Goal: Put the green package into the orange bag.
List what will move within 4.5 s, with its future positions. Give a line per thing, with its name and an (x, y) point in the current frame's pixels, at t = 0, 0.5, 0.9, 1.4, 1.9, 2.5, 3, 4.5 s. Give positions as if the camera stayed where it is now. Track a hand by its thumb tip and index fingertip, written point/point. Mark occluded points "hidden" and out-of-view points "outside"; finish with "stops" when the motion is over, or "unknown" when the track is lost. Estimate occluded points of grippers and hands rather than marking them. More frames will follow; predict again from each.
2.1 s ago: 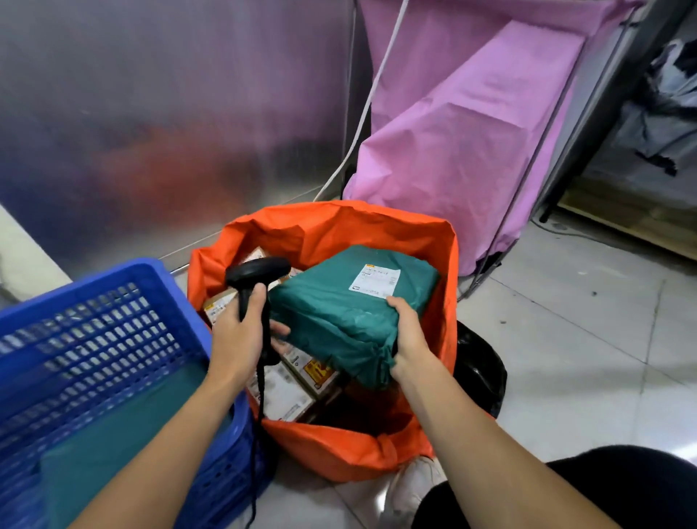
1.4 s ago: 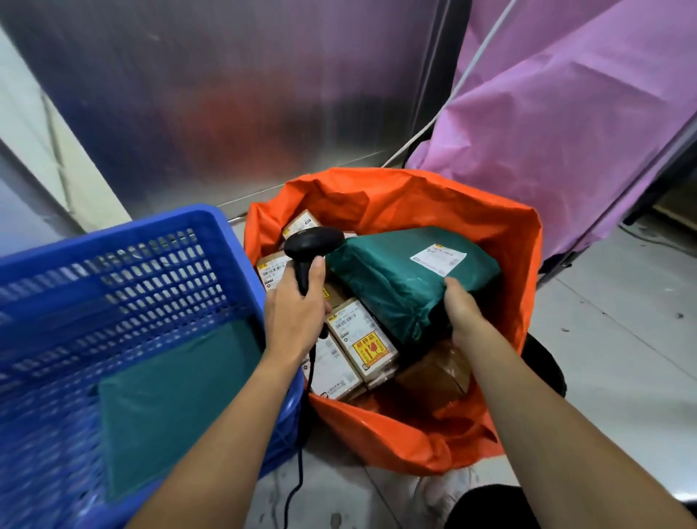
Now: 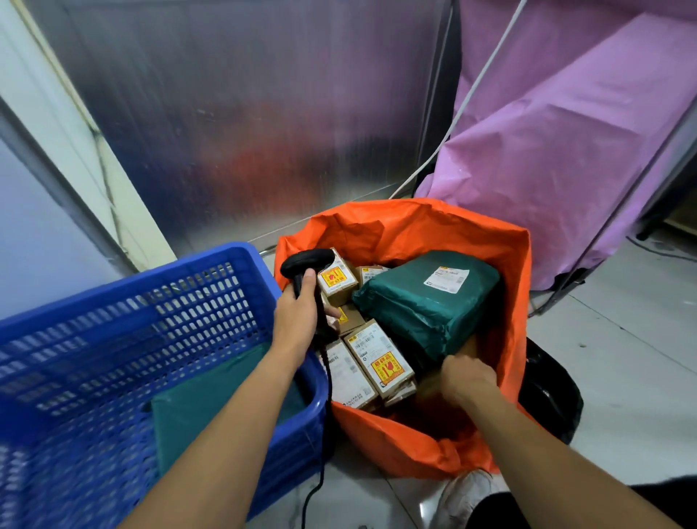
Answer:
black barcode scanner: (307, 281) (201, 277) (84, 365) (19, 384) (12, 368) (19, 364) (20, 360) outside
green package with handwritten number: (218, 409) (218, 409) (218, 409) (218, 409) (218, 409) (218, 409) (197, 436) (60, 466)
left hand: (310, 270)/(319, 281) (203, 249)/(223, 279) (87, 338)/(118, 352) (41, 356)/(54, 373) (35, 349)/(44, 362) (40, 342)/(51, 357) (39, 338)/(52, 353) outside
right hand: (455, 379)/(451, 371) (387, 294)/(393, 302) (316, 293)/(324, 299) (253, 313)/(269, 320) (247, 337)/(260, 337) (270, 386)/(283, 385) (265, 397)/(277, 389) (68, 461)/(156, 381)

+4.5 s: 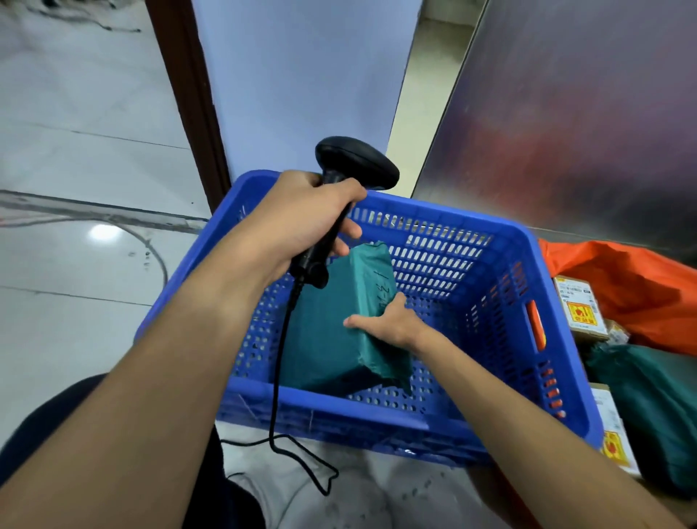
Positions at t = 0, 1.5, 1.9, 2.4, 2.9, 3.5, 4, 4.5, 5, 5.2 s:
black barcode scanner: (339, 199) (450, 299) (481, 318) (509, 333) (501, 346) (518, 345) (520, 343) (521, 348) (492, 341) (493, 339)
green package with handwritten number: (340, 322) outside outside outside outside outside (659, 425) (694, 447) outside outside
left hand: (361, 189)/(353, 204) (482, 279)/(479, 299) (529, 300)/(504, 318) (560, 339)/(529, 339) (560, 371)/(518, 360) (553, 371)/(523, 354) (554, 371)/(526, 355) (566, 379)/(533, 363) (526, 365)/(501, 364) (533, 352)/(506, 354)
right hand: (341, 321)/(394, 299) (669, 487)/outside (669, 501)/outside (662, 514)/(671, 432) (650, 515)/(635, 451) (650, 497)/(651, 451) outside/(676, 435) outside/(666, 407) outside/(663, 392) outside

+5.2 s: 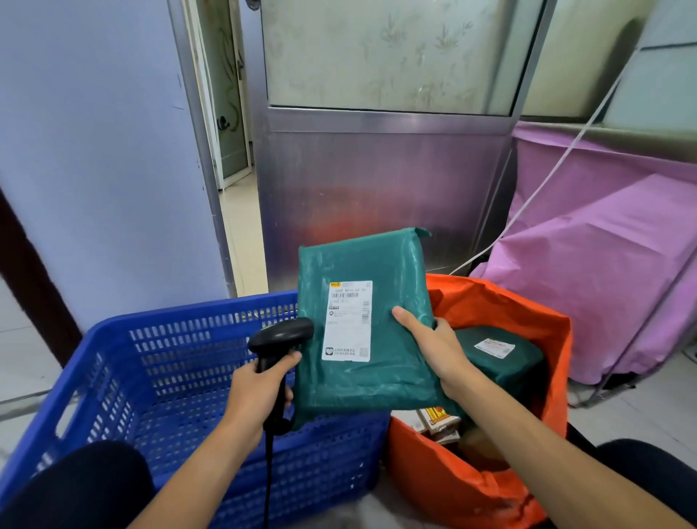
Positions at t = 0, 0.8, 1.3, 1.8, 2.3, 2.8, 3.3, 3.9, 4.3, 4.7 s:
black barcode scanner: (277, 360) (290, 368) (270, 352) (281, 357) (282, 357) (276, 357) (278, 357) (304, 346) (350, 358) (375, 346)
green package with handwritten number: (368, 325) (361, 327) (369, 326) (381, 326) (377, 328) (378, 328) (393, 327) (404, 335) (436, 330) (532, 327)
left hand: (298, 356)/(292, 366) (306, 360)/(308, 369) (287, 345)/(288, 352) (302, 351)/(300, 366) (305, 352)/(303, 361) (300, 351)/(297, 361) (300, 352)/(297, 360) (324, 354)/(317, 347) (363, 370)/(360, 363) (395, 358)/(389, 351)
right hand: (394, 310)/(411, 316) (376, 323)/(407, 297) (395, 328)/(419, 307) (408, 328)/(428, 312) (405, 329)/(425, 311) (406, 329)/(427, 311) (418, 322)/(436, 324) (430, 327)/(437, 338) (462, 319)/(470, 331) (547, 320)/(587, 330)

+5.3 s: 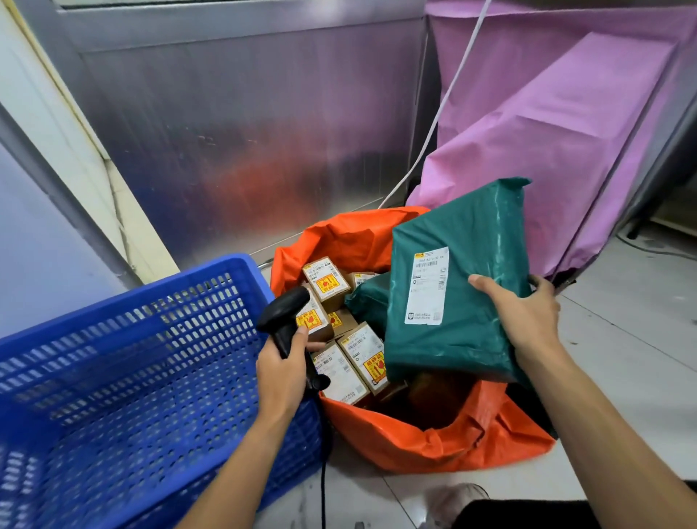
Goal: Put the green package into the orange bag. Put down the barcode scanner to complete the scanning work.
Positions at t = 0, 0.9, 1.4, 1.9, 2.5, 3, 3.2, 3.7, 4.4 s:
black barcode scanner: (286, 332) (278, 336) (278, 336) (279, 336) (280, 342) (282, 340) (280, 339) (277, 333) (158, 311)
green package with handwritten number: (457, 286) (376, 289) (384, 294) (387, 288) (417, 280) (415, 268) stops
left hand: (304, 324)/(311, 330) (294, 328)/(302, 336) (294, 326)/(304, 335) (295, 328)/(305, 341) (297, 334)/(306, 346) (296, 335)/(308, 347) (295, 334)/(306, 346) (288, 326)/(295, 336) (173, 305)/(186, 312)
right hand: (474, 276)/(521, 272) (395, 264)/(406, 275) (411, 262)/(416, 285) (421, 270)/(409, 278) (450, 247)/(464, 285) (425, 280)/(450, 257) (432, 291)/(443, 258) (390, 310)/(404, 291) (156, 371)/(184, 333)

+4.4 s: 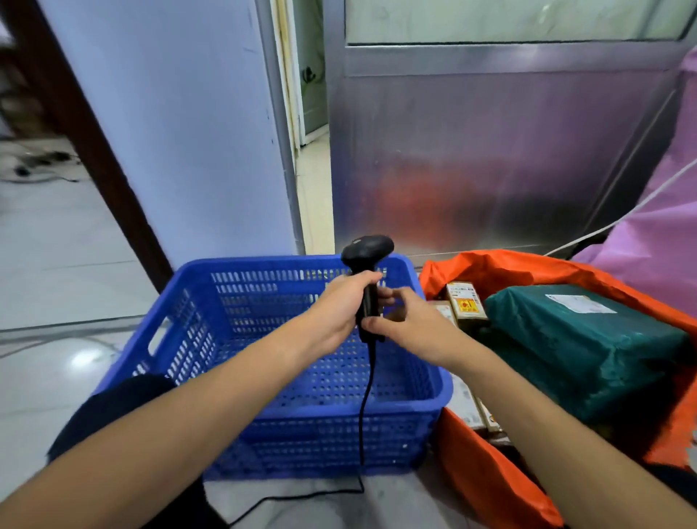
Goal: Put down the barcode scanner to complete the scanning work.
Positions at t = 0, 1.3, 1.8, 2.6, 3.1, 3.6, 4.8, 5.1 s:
black barcode scanner: (367, 278) (323, 294) (376, 321) (412, 319) (416, 319) (404, 304) (440, 293) (437, 291)
left hand: (379, 278)/(385, 287) (343, 304)/(341, 302) (386, 323)/(389, 326) (426, 320)/(422, 321) (428, 321)/(430, 319) (423, 316)/(417, 309) (438, 308)/(430, 302) (435, 307)/(429, 304)
right hand: (360, 321)/(378, 301) (325, 321)/(325, 291) (375, 342)/(382, 308) (461, 428)/(468, 412) (459, 414)/(469, 426) (490, 396)/(491, 422) (453, 388)/(459, 407) (451, 388)/(457, 408)

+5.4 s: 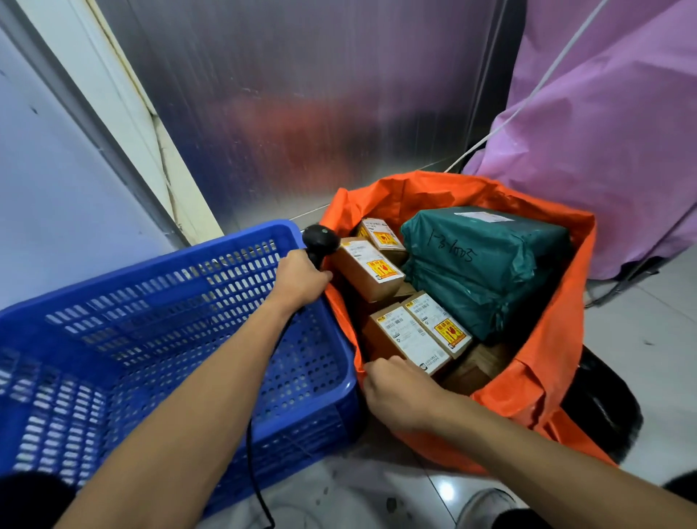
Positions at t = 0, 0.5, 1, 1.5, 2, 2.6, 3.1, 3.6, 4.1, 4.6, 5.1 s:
black barcode scanner: (317, 250) (319, 251) (315, 247) (308, 232) (281, 239) (227, 255) (36, 292) outside outside outside outside
orange bag: (463, 322) (463, 324) (463, 335) (460, 333) (458, 341) (437, 349) (437, 349) (437, 349) hidden hidden hidden
left hand: (326, 274)/(319, 274) (329, 270)/(323, 275) (332, 263)/(325, 270) (327, 247)/(317, 254) (300, 245)/(296, 251) (258, 236)/(262, 259) (50, 257)/(82, 284) outside outside outside outside
right hand: (368, 376)/(373, 387) (428, 399)/(429, 388) (421, 411)/(445, 406) (424, 396)/(442, 394) (382, 376)/(417, 364) (289, 286)/(304, 286) (23, 361)/(45, 312) outside outside outside outside

